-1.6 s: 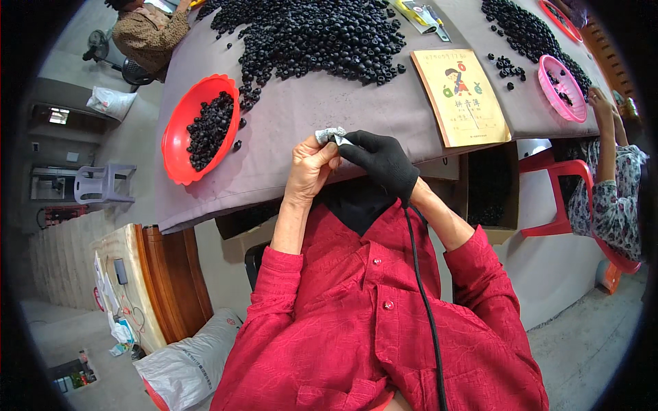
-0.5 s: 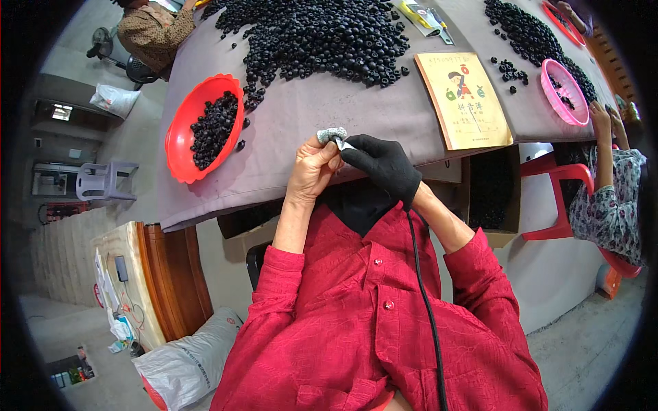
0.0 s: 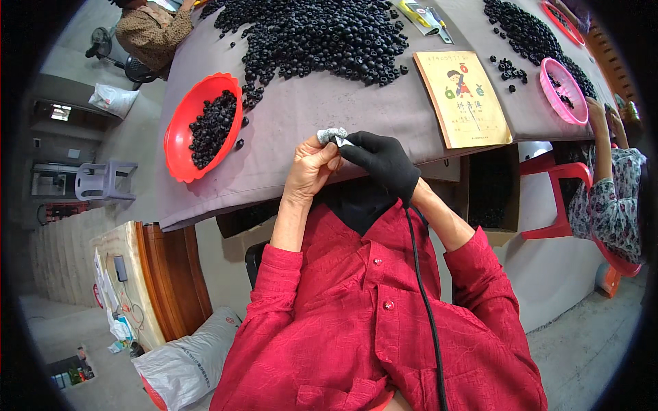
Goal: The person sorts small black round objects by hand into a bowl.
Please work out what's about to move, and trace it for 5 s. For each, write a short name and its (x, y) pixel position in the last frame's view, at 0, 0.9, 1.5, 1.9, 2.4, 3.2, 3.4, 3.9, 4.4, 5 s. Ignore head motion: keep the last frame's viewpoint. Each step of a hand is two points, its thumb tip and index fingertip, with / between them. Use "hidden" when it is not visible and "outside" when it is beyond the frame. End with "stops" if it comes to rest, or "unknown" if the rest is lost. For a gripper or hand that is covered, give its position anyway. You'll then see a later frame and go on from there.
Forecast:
small metal trimming blade: (344, 142) (346, 143) (355, 142) (360, 142) (357, 143) (351, 145) (353, 145) (352, 151) stops
small black bead: (333, 139) (335, 135) (339, 134) (231, 113) hidden hidden hidden hidden hidden hidden
bunch of black beads: hidden hidden hidden hidden hidden (310, 46) (310, 46) (315, 34) (323, 54) (325, 90)
left hand: (333, 142)/(342, 135) (335, 138)/(341, 131) (337, 137)/(344, 133) (236, 120)/(232, 110) (241, 116)/(239, 100) (281, 90)/(278, 81) (331, 80)/(331, 67) (334, 33)/(328, 24) (344, 56)/(336, 49) (340, 96)/(336, 83)
right hand: (348, 150)/(344, 146) (349, 151)/(346, 145) (357, 151)/(357, 143) (361, 150)/(360, 143) (360, 154)/(360, 143) (355, 157)/(355, 146) (355, 156)/(355, 146) (356, 161)/(354, 151) stops

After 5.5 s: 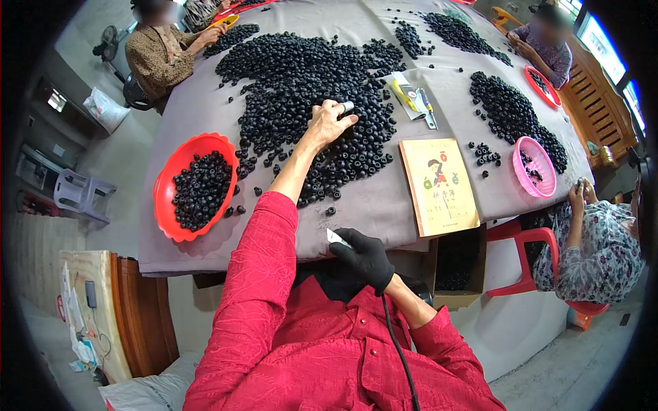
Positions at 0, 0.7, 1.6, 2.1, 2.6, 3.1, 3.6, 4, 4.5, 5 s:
small metal trimming blade: (333, 237) (335, 234) (335, 232) (337, 230) (335, 231) (334, 232) (335, 231) (344, 209) (329, 216) (333, 218)
bunch of black beads: (331, 164) (340, 180) (333, 179) stops
small black bead: hidden hidden hidden hidden hidden hidden (298, 208) (311, 208) (321, 211) (320, 210)
left hand: (356, 120)/(351, 106) (361, 162)/(363, 146) (274, 211)/(255, 196) (286, 198)/(268, 182) (280, 180)/(275, 166) (268, 195)/(259, 185) (300, 210)/(299, 199) (313, 213)/(315, 198) (321, 213)/(326, 198) (317, 213)/(323, 199)
right hand: (335, 247)/(335, 233) (337, 245)/(335, 231) (337, 243)/(337, 230) (339, 242)/(340, 229) (337, 243)/(337, 230) (336, 244)/(337, 230) (339, 242)/(339, 231) (344, 222)/(341, 215) (331, 227)/(329, 213) (336, 230)/(335, 216)

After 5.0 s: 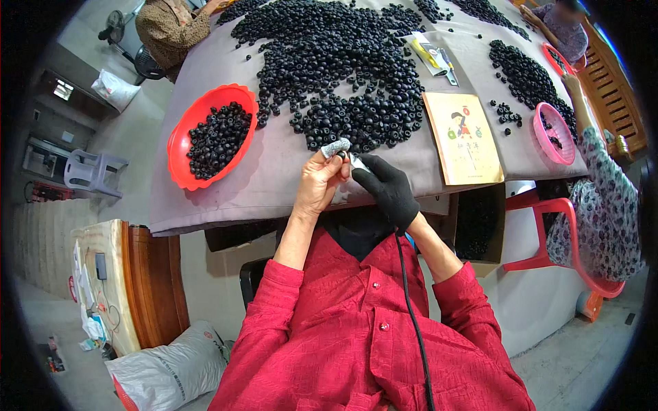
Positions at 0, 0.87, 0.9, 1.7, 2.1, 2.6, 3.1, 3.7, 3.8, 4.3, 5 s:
small black bead: (342, 154) (343, 159) (343, 159) (344, 161) (345, 162) (346, 160) (347, 161) (325, 158) (300, 148) hidden hidden
left hand: (339, 157)/(345, 143) (344, 160)/(350, 154) (344, 160)/(350, 153) (344, 162)/(352, 156) (345, 163)/(353, 158) (344, 162)/(352, 156) (345, 163)/(353, 157) (319, 159)/(325, 153) (293, 149)/(297, 145) (271, 132)/(261, 129) (319, 152)/(310, 145)

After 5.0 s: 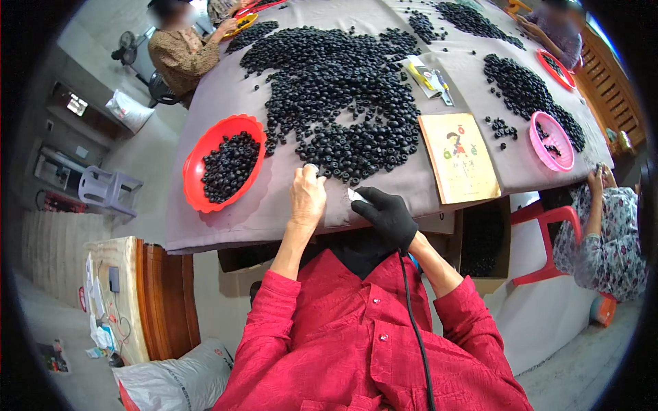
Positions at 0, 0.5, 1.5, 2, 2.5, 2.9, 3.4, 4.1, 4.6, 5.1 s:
small metal trimming blade: (354, 195) (353, 197) (370, 180) (371, 182) (363, 188) (358, 194) (353, 199) stops
small black bead: hidden (319, 181) (363, 202) (351, 190) (348, 190) stops
left hand: (323, 178)/(315, 172) (318, 183)/(318, 178) (363, 201)/(364, 200) (350, 192)/(354, 185) (346, 191)/(353, 187) stops
right hand: (357, 206)/(358, 193) (357, 208)/(357, 194) (369, 190)/(367, 185) (367, 192)/(366, 182) (363, 198)/(360, 188) (360, 204)/(358, 191) (356, 207)/(354, 193) stops

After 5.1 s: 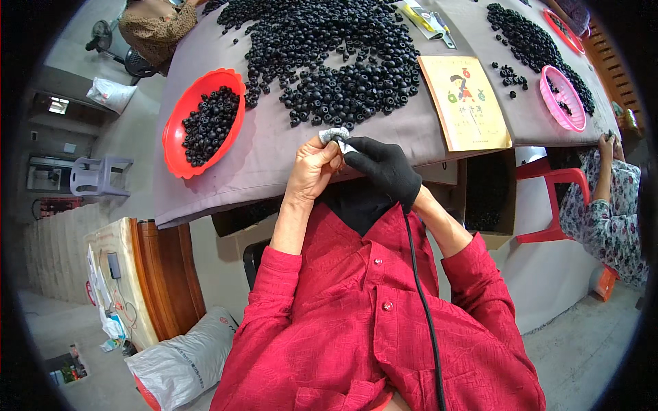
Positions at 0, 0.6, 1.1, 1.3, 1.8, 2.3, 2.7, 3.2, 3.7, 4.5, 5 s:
small black bead: (337, 139) (337, 140) (242, 125) hidden hidden hidden hidden hidden hidden hidden hidden
small black bead: hidden hidden hidden hidden hidden (325, 128) (327, 133) (337, 137) stops
left hand: (335, 141)/(343, 136) (336, 143)/(343, 136) (243, 128)/(243, 120) (212, 108)/(199, 102) (319, 129)/(312, 117) (325, 136)/(321, 124) (328, 136)/(326, 127) (338, 140)/(340, 134) (336, 142)/(342, 136) stops

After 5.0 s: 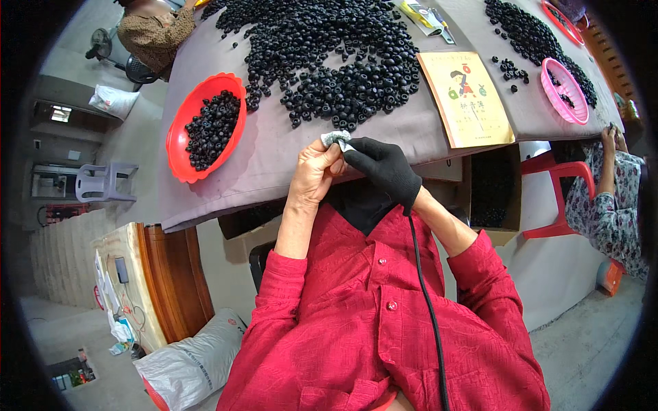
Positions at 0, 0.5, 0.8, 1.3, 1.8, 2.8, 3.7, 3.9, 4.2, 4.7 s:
small black bead: (338, 141) (338, 141) (338, 141) (335, 142) (336, 142) (260, 137) hidden hidden hidden hidden
small black bead: hidden hidden hidden hidden hidden hidden (291, 120) (291, 120) (293, 121) (336, 135)
left hand: (336, 144)/(344, 138) (337, 146)/(346, 140) (340, 144)/(347, 140) (333, 145)/(342, 139) (334, 146)/(342, 139) (256, 137)/(259, 134) (300, 124)/(287, 113) (297, 123)/(286, 114) (293, 126)/(288, 119) (336, 142)/(335, 130)

